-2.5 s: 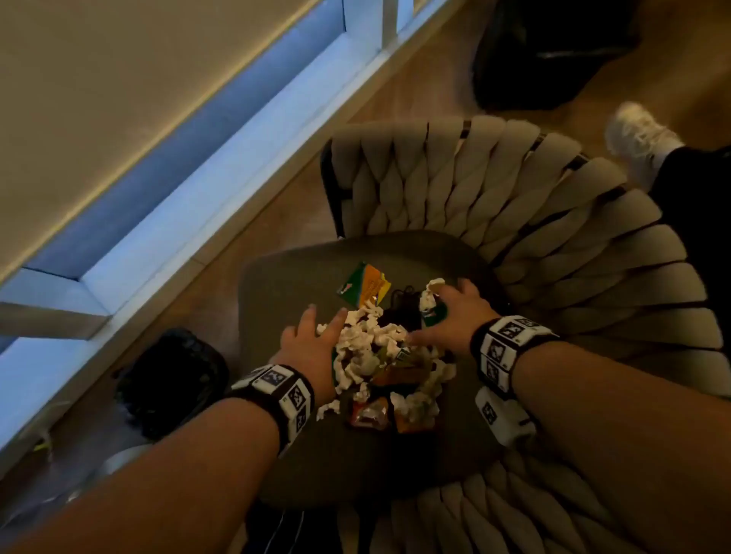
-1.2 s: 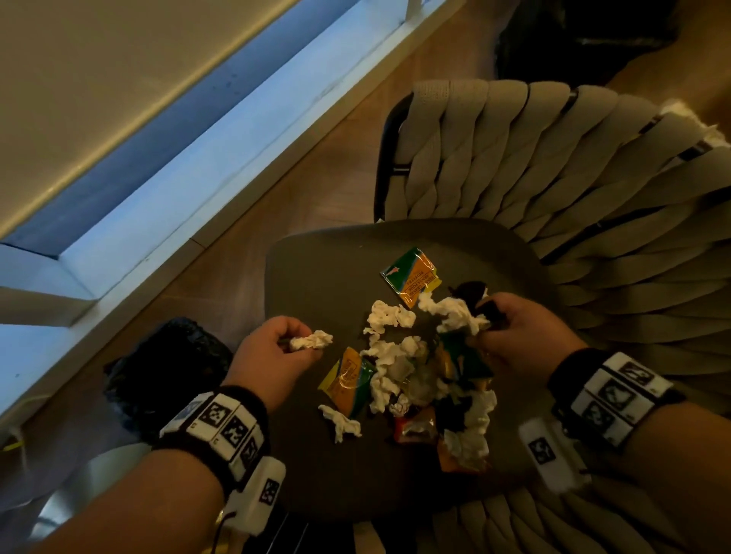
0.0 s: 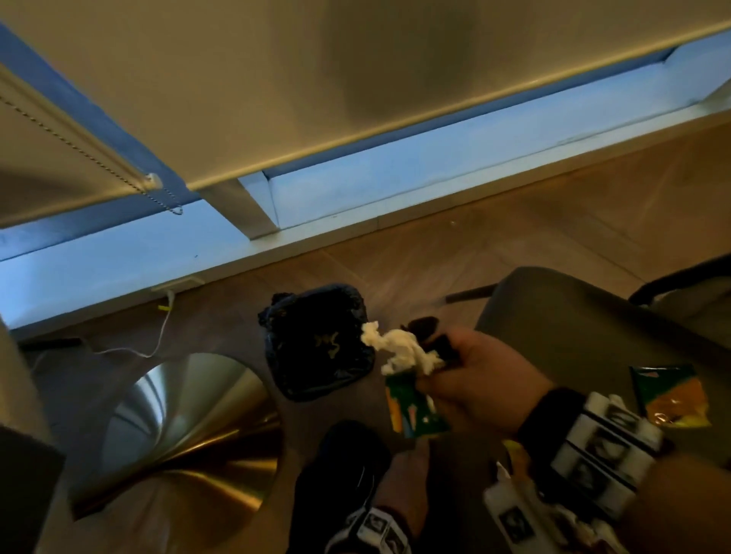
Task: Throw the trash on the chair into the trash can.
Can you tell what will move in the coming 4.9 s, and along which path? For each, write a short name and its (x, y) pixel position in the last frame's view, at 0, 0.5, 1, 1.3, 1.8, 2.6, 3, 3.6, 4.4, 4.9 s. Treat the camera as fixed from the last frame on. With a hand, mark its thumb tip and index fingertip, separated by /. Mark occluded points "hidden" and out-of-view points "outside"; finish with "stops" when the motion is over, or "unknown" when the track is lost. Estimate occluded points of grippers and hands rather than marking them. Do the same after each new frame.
green wrapper with crumpled tissue: (408, 377) (357, 356) (332, 346) hidden hidden hidden hidden hidden hidden hidden
green and orange snack wrapper: (565, 464) (565, 464) (565, 464) (565, 464) (565, 464) (575, 435) (565, 436) (550, 430) (543, 451) (535, 444)
green and orange snack wrapper: (670, 395) (670, 395) (670, 395) (670, 395) (670, 395) (670, 395) (670, 395) (670, 395) (665, 399) (600, 374)
green and orange snack wrapper: hidden hidden hidden (724, 534) (724, 534) (687, 456) (695, 463) (673, 420) (681, 421) (613, 389)

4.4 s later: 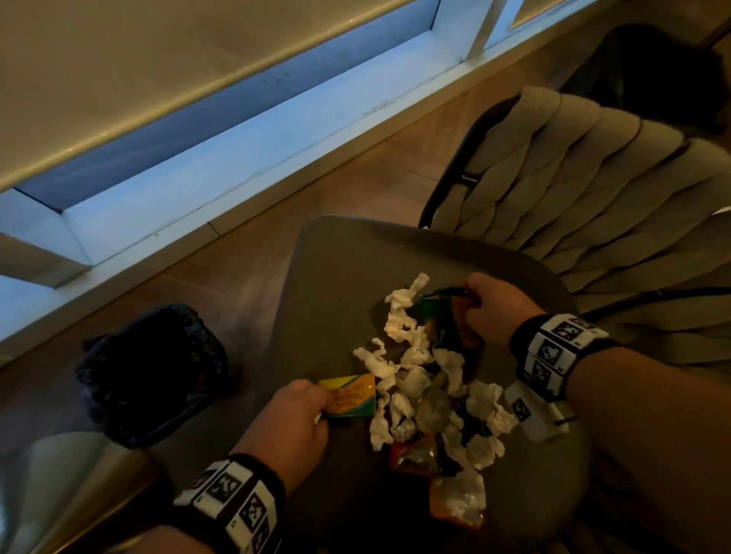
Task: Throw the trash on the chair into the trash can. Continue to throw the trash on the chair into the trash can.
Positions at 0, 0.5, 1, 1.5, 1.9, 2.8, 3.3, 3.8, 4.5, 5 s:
green and orange snack wrapper: (347, 395) (345, 392) (347, 392) (345, 387) (267, 396) hidden hidden hidden hidden hidden
green and orange snack wrapper: (440, 311) (386, 308) (390, 340) (379, 372) (384, 358) (238, 376) (116, 375) (122, 380) hidden hidden
green and orange snack wrapper: (450, 324) (395, 317) (400, 347) (388, 379) (390, 367) (246, 376) (122, 376) (122, 380) hidden hidden
red wrapper with crumpled tissues: (409, 428) (409, 428) (409, 428) (409, 428) (409, 428) (409, 428) (409, 428) (409, 428) (409, 428) (409, 382)
left hand: (330, 416)/(343, 407) (329, 414)/(337, 409) (324, 411)/(334, 405) (326, 412)/(333, 405) (239, 413)/(234, 418) (155, 397)/(157, 412) unknown
right hand: (466, 309)/(453, 295) (399, 301)/(392, 271) (414, 333)/(394, 302) (404, 355)/(388, 358) (410, 360)/(400, 354) (284, 381)/(270, 376) (149, 363)/(163, 369) (224, 315)/(221, 318) (468, 484)/(473, 355) (487, 366)/(473, 335)

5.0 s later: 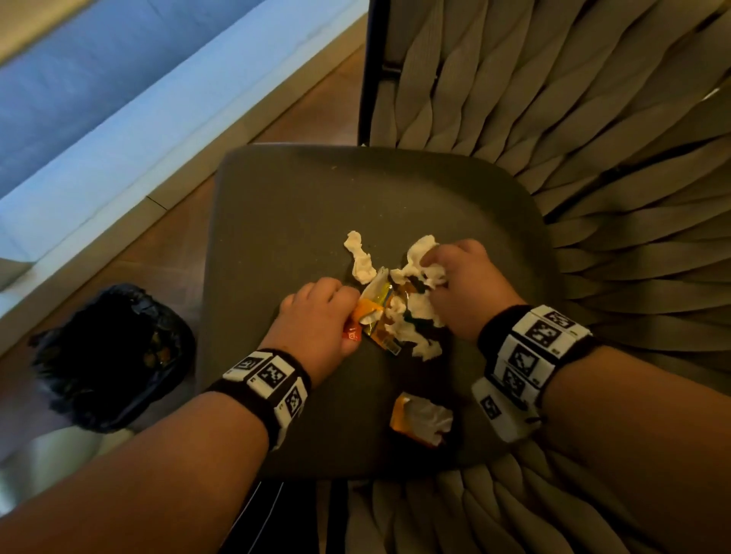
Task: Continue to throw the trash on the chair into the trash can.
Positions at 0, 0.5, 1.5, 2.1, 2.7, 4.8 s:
red wrapper with crumpled tissues: (356, 318) (341, 312) (73, 373) (116, 361) (152, 351) (152, 351)
yellow wrapper with crumpled tissues: (409, 297) (392, 308) (379, 308) (365, 306) (389, 295) (39, 359)
left hand: (364, 327)/(364, 295) (353, 314)/(346, 318) (87, 356)/(86, 369) (86, 280)/(71, 288) (338, 299)/(337, 219) (150, 391)/(166, 383)
right hand: (435, 287)/(419, 257) (420, 310)/(395, 286) (402, 318)/(392, 303) (354, 333)/(389, 284) (391, 306)/(387, 298) (72, 281)/(75, 287)

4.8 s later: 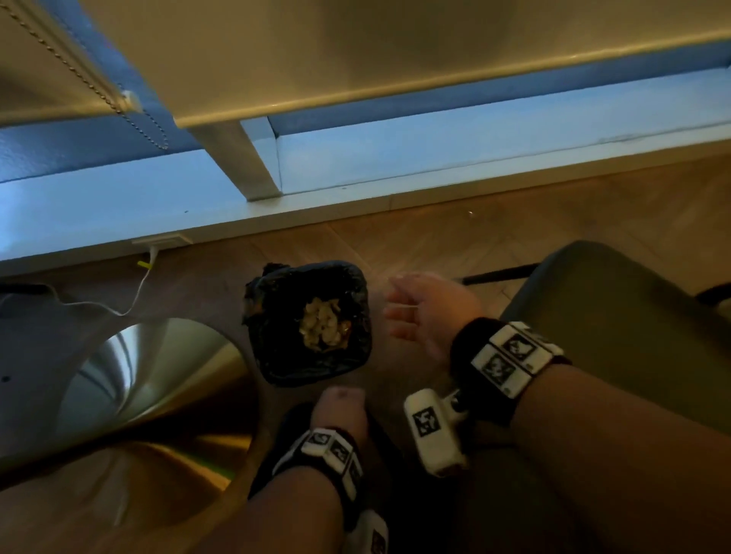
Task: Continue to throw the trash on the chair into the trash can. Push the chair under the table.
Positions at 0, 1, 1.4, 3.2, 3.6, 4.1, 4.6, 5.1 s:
woven-back chair: (640, 371) (640, 371) (640, 371) (640, 371) (640, 371) (640, 371) outside outside
torn orange and silver wrapper: hidden outside (656, 480) (322, 347) (322, 347) hidden hidden hidden
left hand: (348, 391)/(353, 387) (605, 480)/(618, 477) (541, 384)/(551, 372) (373, 437)/(358, 427) (417, 414)/(416, 422) outside outside outside
right hand: (394, 280)/(387, 283) outside (683, 524)/(698, 522) (361, 320)/(366, 324) (534, 391)/(529, 393) outside outside unknown

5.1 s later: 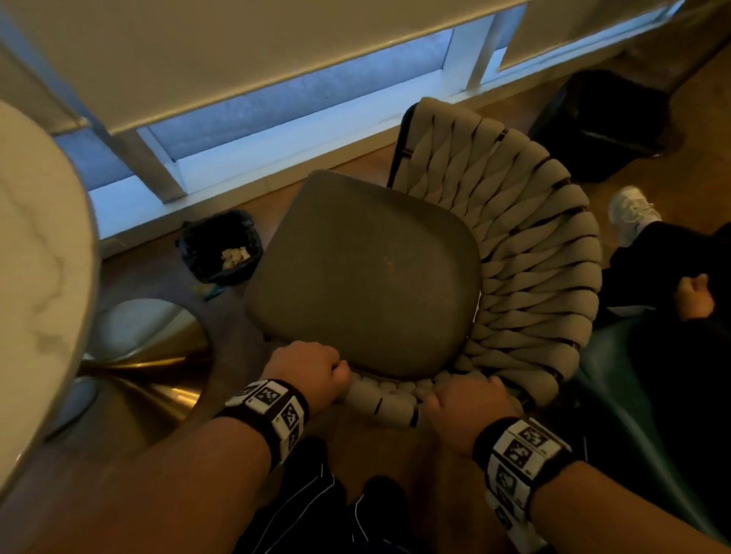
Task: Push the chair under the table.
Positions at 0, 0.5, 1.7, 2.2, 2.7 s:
woven-back chair: (432, 272) (405, 337) (306, 391) (287, 393) (292, 387)
left hand: (350, 358)/(329, 378) (295, 507)/(274, 535) outside outside outside
right hand: (430, 393)/(441, 413) (386, 538)/(406, 536) (342, 276)/(358, 270) (325, 295)/(342, 251) (327, 308)/(339, 250)

